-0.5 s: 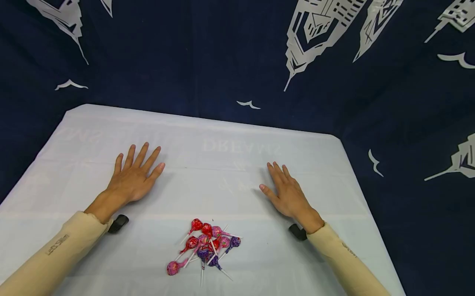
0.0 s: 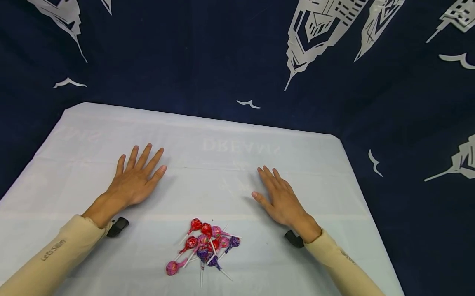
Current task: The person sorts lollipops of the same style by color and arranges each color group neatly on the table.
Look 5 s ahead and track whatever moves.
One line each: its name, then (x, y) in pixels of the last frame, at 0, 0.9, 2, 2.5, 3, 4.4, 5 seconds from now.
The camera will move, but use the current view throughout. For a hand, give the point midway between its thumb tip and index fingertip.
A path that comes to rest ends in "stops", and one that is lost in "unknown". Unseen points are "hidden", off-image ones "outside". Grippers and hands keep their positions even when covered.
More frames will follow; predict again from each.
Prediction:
red lollipop: (196, 225) (196, 225) (196, 225) (196, 225) (196, 225) (194, 226) (193, 205)

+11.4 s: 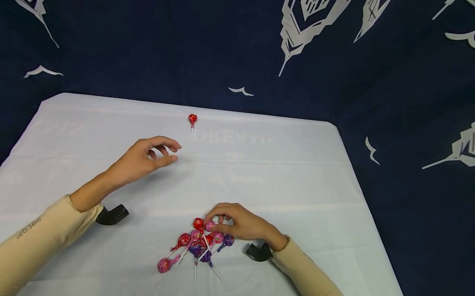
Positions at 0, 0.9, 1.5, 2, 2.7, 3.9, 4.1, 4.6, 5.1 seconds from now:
pink lollipop: (211, 226) (211, 226) (211, 226) (211, 226) (211, 226) (210, 208) (209, 197) (203, 169) (197, 155)
left hand: (185, 154) (170, 251) (174, 266) (174, 270) (172, 268) stops
right hand: (213, 226) (212, 226) (212, 226) (212, 226) (213, 226) (211, 208) (210, 198) (204, 168) (198, 153)

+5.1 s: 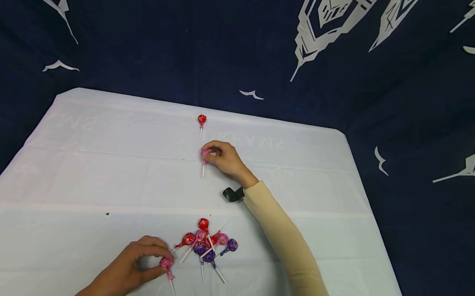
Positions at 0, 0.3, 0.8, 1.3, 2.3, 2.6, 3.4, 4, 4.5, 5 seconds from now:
right hand: (207, 153) (203, 149) (202, 146) (202, 146) (203, 147) (203, 147) (204, 145) (200, 148) (201, 196) (205, 226)

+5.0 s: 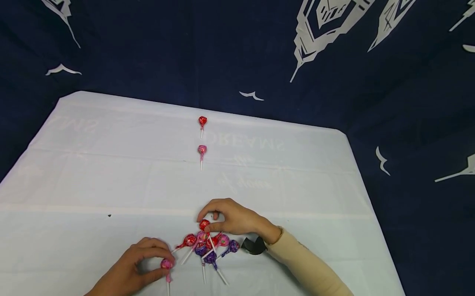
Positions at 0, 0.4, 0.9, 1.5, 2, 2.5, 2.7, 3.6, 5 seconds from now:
pink lollipop: (167, 266) (168, 265) (166, 265) (163, 255) (164, 196) (180, 163) (187, 160) (189, 151) (189, 151)
left hand: (177, 268) (178, 267) (177, 268) (172, 255) (174, 196) (189, 162) (195, 158) (198, 148) (181, 147)

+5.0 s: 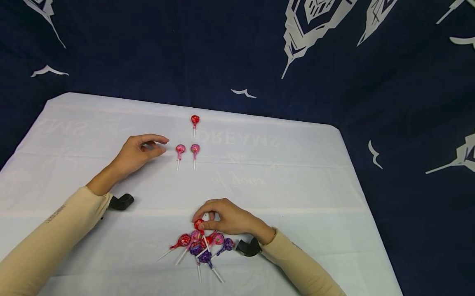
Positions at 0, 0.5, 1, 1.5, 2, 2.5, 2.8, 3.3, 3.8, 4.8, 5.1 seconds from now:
red lollipop: (199, 225) (199, 225) (199, 225) (199, 225) (200, 225) (201, 223) (201, 222) (206, 202) (212, 159) (212, 126) (209, 122)
left hand: (173, 147) (180, 199) (190, 241) (191, 244) (190, 247) (189, 248) (190, 248) (189, 247) stops
right hand: (201, 226) (201, 226) (201, 225) (201, 225) (202, 225) (202, 223) (203, 222) (209, 200) (215, 157) (215, 121) (213, 118)

